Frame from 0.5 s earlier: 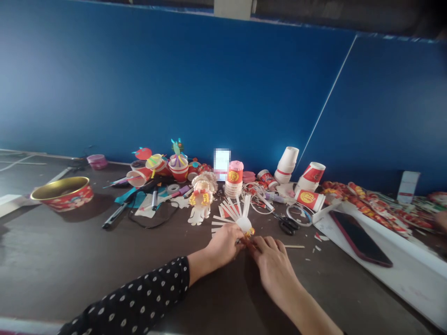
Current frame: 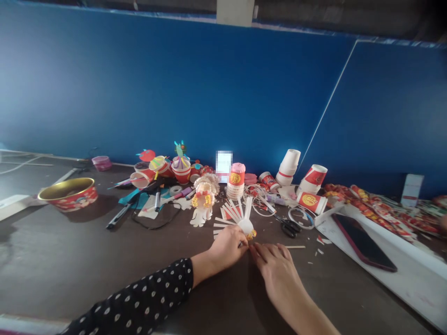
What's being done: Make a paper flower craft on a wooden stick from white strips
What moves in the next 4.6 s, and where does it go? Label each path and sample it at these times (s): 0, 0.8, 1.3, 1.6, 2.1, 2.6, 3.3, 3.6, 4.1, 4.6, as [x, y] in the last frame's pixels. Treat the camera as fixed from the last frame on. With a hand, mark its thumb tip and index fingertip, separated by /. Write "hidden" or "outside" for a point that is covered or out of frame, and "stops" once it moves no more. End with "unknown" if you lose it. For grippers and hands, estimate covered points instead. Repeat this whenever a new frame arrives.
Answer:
thin wooden stick: [290, 247] [289, 244] [289, 243] [289, 243] [288, 242] [289, 242] [309, 244] [297, 243] stops
left hand: [247, 246]/[249, 250] [239, 243]/[244, 241] [245, 242]/[247, 247] [245, 241]/[245, 247] [247, 242]/[247, 243] [247, 241]/[246, 243] stops
right hand: [262, 260]/[250, 249] [258, 250]/[249, 244] [262, 252]/[248, 242] [261, 253]/[248, 244] [263, 253]/[248, 244] [261, 249]/[248, 241] [277, 239]/[267, 236] [253, 237]/[243, 236] [252, 238]/[243, 239] [251, 240]/[242, 242]

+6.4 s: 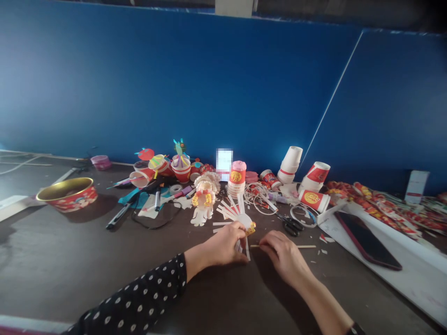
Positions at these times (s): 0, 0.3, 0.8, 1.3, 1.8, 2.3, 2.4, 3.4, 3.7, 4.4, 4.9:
thin wooden stick: [302, 247] [296, 249] [299, 256] [299, 258] [297, 258] [296, 257] [296, 256] [296, 256] [297, 256] [294, 252] [293, 250]
left hand: [249, 266]/[246, 251] [250, 262]/[246, 253] [248, 256]/[248, 258] [245, 254]/[245, 256] [243, 253]/[246, 257] [248, 260]/[248, 256] [248, 259]/[249, 257] [246, 258]/[247, 257] [245, 256]/[248, 258] stops
right hand: [264, 242]/[262, 249] [257, 250]/[255, 257] [255, 253]/[253, 260] [253, 254]/[250, 258] [251, 254]/[252, 262] [257, 253]/[252, 258] [257, 253]/[252, 258] [257, 254]/[252, 258] [258, 255]/[253, 262] [254, 254]/[253, 264] [253, 258]/[250, 262]

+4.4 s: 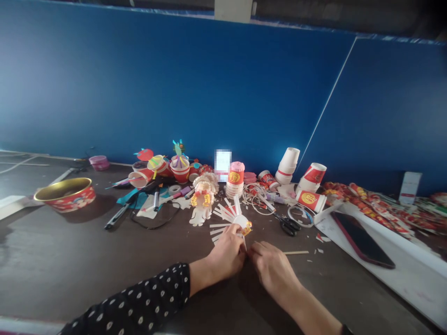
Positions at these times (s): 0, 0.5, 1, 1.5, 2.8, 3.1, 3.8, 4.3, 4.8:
thin wooden stick: [291, 252] [290, 250] [289, 249] [289, 249] [287, 246] [286, 245] [284, 243] stops
left hand: [242, 254]/[245, 257] [241, 254]/[245, 256] [239, 253]/[246, 249] [232, 246]/[244, 245] [237, 241]/[246, 243] [241, 242]/[245, 245] stops
right hand: [252, 254]/[251, 264] [252, 258]/[249, 262] [252, 259]/[245, 258] [251, 256]/[246, 251] [255, 258]/[247, 255] [254, 256]/[246, 249] [251, 247]/[246, 244] stops

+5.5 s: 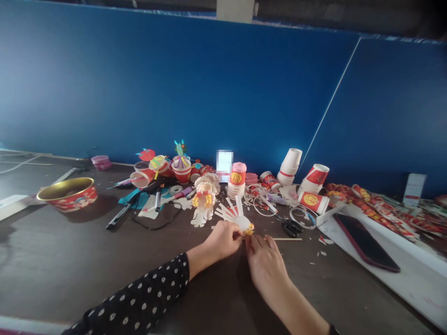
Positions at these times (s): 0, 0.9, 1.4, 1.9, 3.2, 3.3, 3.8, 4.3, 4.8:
thin wooden stick: [283, 239] [282, 239] [282, 238] [286, 239] [310, 244] [306, 246] [302, 246] [298, 249] [295, 248]
left hand: [238, 237]/[241, 241] [240, 240]/[242, 247] [244, 238]/[243, 244] [242, 234]/[243, 240] [243, 237]/[243, 242] [243, 237]/[243, 242] [245, 254]/[245, 247] [246, 250]/[246, 244] [247, 250]/[247, 243]
right hand: [252, 249]/[245, 240] [252, 250]/[246, 238] [250, 249]/[245, 238] [259, 239]/[250, 241] [277, 239]/[268, 243] [272, 240]/[262, 242] [264, 244]/[257, 246] [259, 247]/[250, 246] [257, 248]/[246, 241]

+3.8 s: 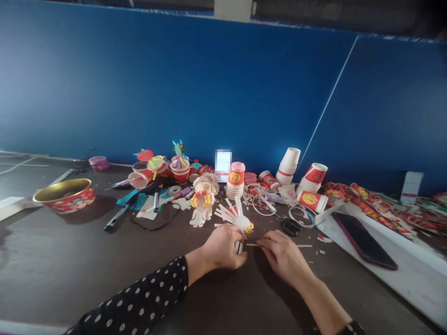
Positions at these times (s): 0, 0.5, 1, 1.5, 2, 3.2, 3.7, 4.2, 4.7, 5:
thin wooden stick: [301, 246] [297, 248] [295, 248] [293, 247] [297, 250] [295, 258] [295, 261] [291, 258] stops
left hand: [244, 254]/[245, 247] [245, 250]/[246, 244] [247, 250]/[246, 242] [245, 249]/[244, 236] [243, 267]/[242, 250] [243, 252]/[243, 255] [242, 255]/[241, 257] [241, 255]/[241, 258] [240, 252]/[243, 256] [233, 249]/[245, 254]
right hand: [264, 244]/[257, 245] [258, 247]/[249, 245] [257, 247]/[245, 241] [256, 247]/[244, 239] [258, 246]/[254, 251] [251, 252]/[249, 258] [248, 256]/[246, 259] [249, 256]/[247, 257] [246, 256]/[248, 261] [246, 255]/[249, 262]

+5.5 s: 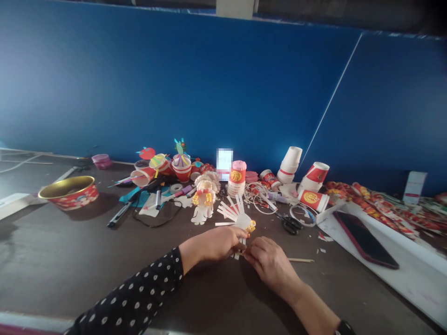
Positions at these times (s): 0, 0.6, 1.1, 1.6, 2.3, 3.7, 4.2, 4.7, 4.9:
thin wooden stick: [295, 260] [298, 268] [297, 268] [299, 269] [296, 267] [293, 260] [295, 258] stops
left hand: [238, 250]/[243, 260] [241, 254]/[246, 256] [242, 257]/[240, 261] [242, 257]/[241, 258] [240, 255]/[242, 256] [237, 250]/[245, 241] [239, 249]/[242, 253] [242, 253]/[240, 257] [241, 254]/[240, 258]

